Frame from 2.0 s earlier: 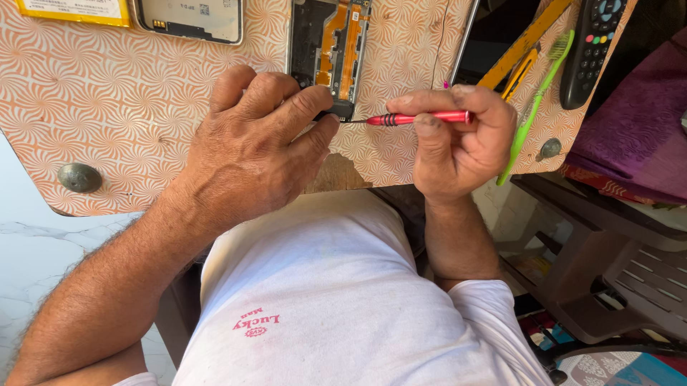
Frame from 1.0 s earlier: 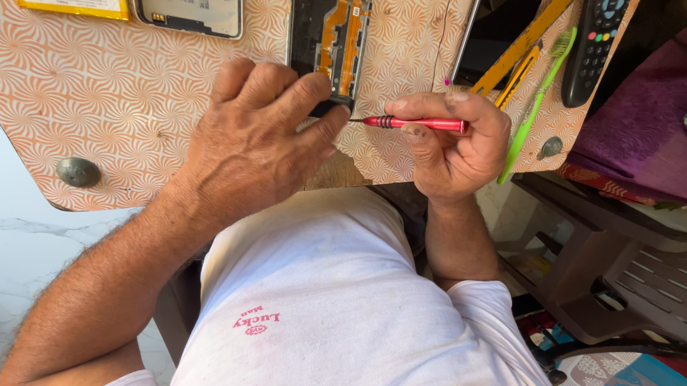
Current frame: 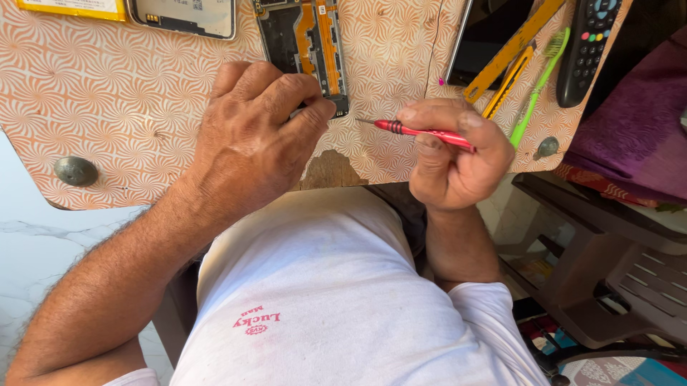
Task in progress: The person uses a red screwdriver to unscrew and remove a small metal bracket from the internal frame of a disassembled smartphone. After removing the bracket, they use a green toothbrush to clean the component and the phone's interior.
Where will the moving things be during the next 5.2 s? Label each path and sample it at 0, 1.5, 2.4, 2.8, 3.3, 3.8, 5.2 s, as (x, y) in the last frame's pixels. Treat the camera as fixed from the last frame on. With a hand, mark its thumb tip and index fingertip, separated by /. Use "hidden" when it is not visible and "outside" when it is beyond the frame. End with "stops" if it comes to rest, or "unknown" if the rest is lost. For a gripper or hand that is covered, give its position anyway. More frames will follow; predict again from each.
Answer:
red screwdriver: (419, 133) (388, 131) (416, 131) (414, 130) (410, 130) (404, 132) (393, 131)
disassembled smartphone frame: (301, 43) (308, 42) (321, 49) stops
left hand: (320, 122)/(321, 105) (317, 126)/(307, 105) (309, 127)/(309, 111) (312, 127)/(312, 107) (312, 127)/(310, 109) (312, 128)/(310, 110) (310, 128)/(305, 102)
right hand: (426, 146)/(472, 112) (379, 144)/(412, 121) (428, 142)/(473, 112) (424, 137)/(470, 111) (418, 130)/(458, 108) (401, 134)/(439, 114) (394, 135)/(419, 109)

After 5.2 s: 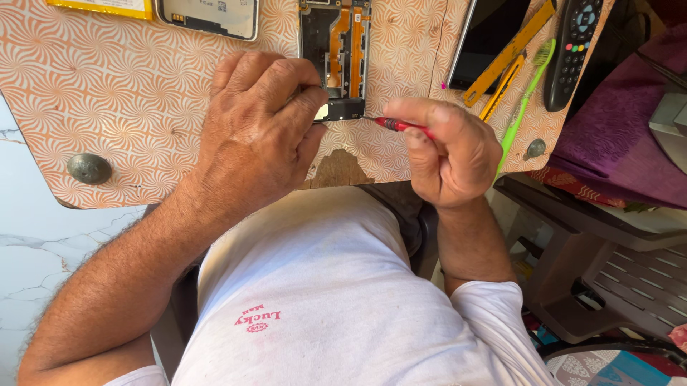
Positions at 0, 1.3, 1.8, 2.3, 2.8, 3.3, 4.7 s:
right hand: (406, 131)/(432, 105) (398, 151)/(431, 118) (403, 123)/(421, 92) (385, 146)/(422, 116) (394, 140)/(429, 110) (393, 140)/(423, 113) (421, 126)/(436, 92)

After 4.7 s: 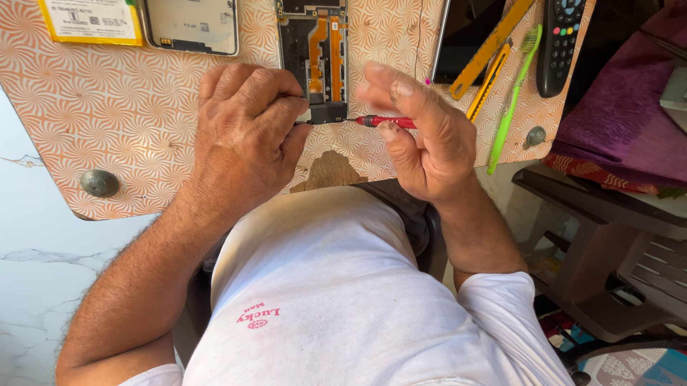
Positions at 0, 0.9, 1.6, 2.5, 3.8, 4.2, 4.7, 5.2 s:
red screwdriver: (389, 122) (398, 124) (397, 125) (389, 123) (381, 126) (368, 128) (359, 129) (371, 131)
right hand: (395, 123)/(401, 89) (404, 125)/(423, 96) (403, 125)/(420, 96) (393, 119)/(414, 93) (372, 135)/(396, 109) (364, 146)/(384, 121) (368, 139)/(377, 118) (370, 135)/(383, 111)

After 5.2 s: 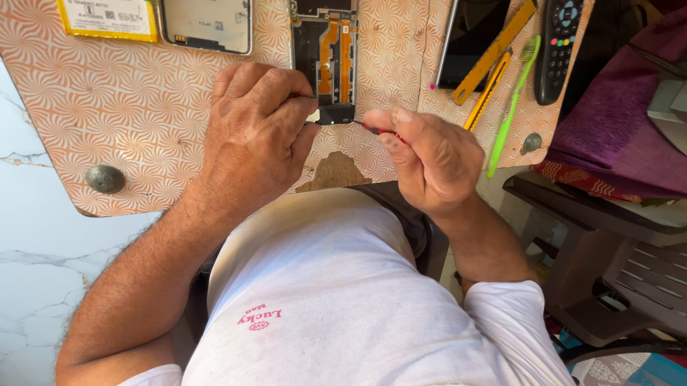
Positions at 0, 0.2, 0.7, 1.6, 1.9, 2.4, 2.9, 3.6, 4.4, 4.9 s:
red screwdriver: (384, 132) (394, 127) (399, 122) (393, 125) (388, 129) (386, 126) (437, 117) (414, 128) outside outside
disassembled smartphone frame: (324, 57) (325, 56) (327, 55) (330, 57) (328, 58) (328, 56) (338, 39) (345, 64) (315, 38) (311, 41)
left hand: (315, 126)/(313, 107) (317, 125)/(313, 107) (316, 124)/(314, 105) (319, 126)/(316, 109) (319, 124)/(316, 106) (317, 124)/(316, 108) (279, 114)/(254, 148) (333, 143)/(333, 113) (310, 145)/(309, 125) (309, 147)/(308, 127)
right hand: (382, 136)/(398, 113) (396, 130)/(407, 98) (394, 131)/(412, 99) (399, 128)/(405, 97) (385, 137)/(406, 110) (387, 136)/(405, 116) (449, 122)/(454, 96) (420, 133)/(443, 107) outside outside

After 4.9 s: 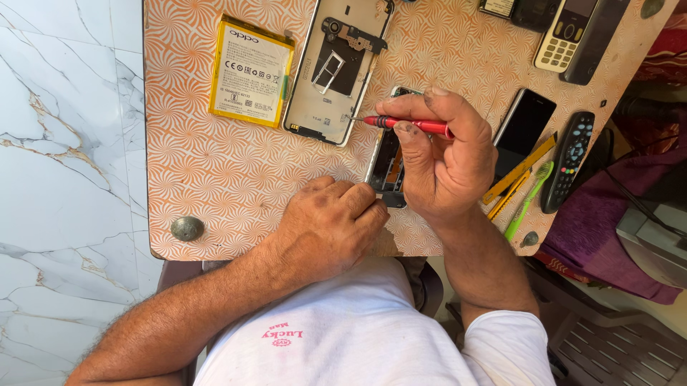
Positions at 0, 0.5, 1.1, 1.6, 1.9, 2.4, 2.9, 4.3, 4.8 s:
red screwdriver: (404, 124) (408, 128) (403, 127) (407, 126) (403, 123) (405, 123) (411, 124) (408, 111) (419, 117)
right hand: (406, 126)/(435, 96) (411, 129)/(442, 102) (407, 127)/(436, 98) (411, 129)/(441, 101) (406, 125)/(435, 96) (408, 123)/(436, 96) (415, 123)/(447, 96) (415, 114)/(447, 83) (425, 121)/(462, 90)

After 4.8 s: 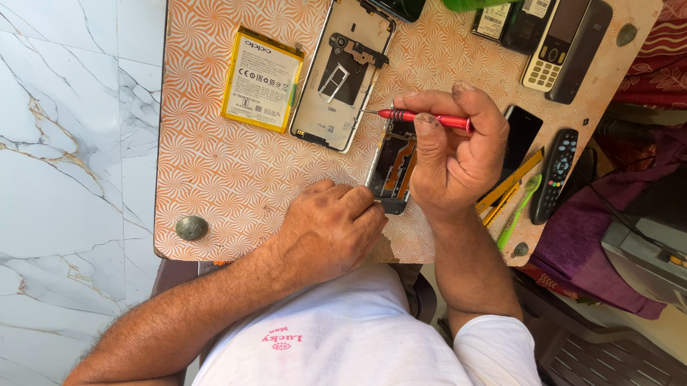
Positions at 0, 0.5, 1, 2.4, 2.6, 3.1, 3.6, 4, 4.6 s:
red screwdriver: (420, 118) (431, 147) (436, 182) (429, 193) (429, 191) (429, 189) (427, 184) (433, 163) (418, 150)
left hand: (373, 231)/(376, 218) (342, 175)/(339, 169) (355, 179)/(348, 168) (359, 181)/(356, 187) (357, 181)/(359, 187) (362, 180)/(357, 185) (362, 178)/(357, 180) (339, 177)/(346, 180) (343, 179)/(348, 183)
right hand: (425, 122)/(460, 93) (440, 148)/(479, 120) (452, 183)/(487, 155) (437, 192)/(474, 165) (436, 190)/(472, 166) (437, 185)/(469, 164) (437, 181)/(469, 160) (435, 162)/(471, 143) (421, 149)/(451, 129)

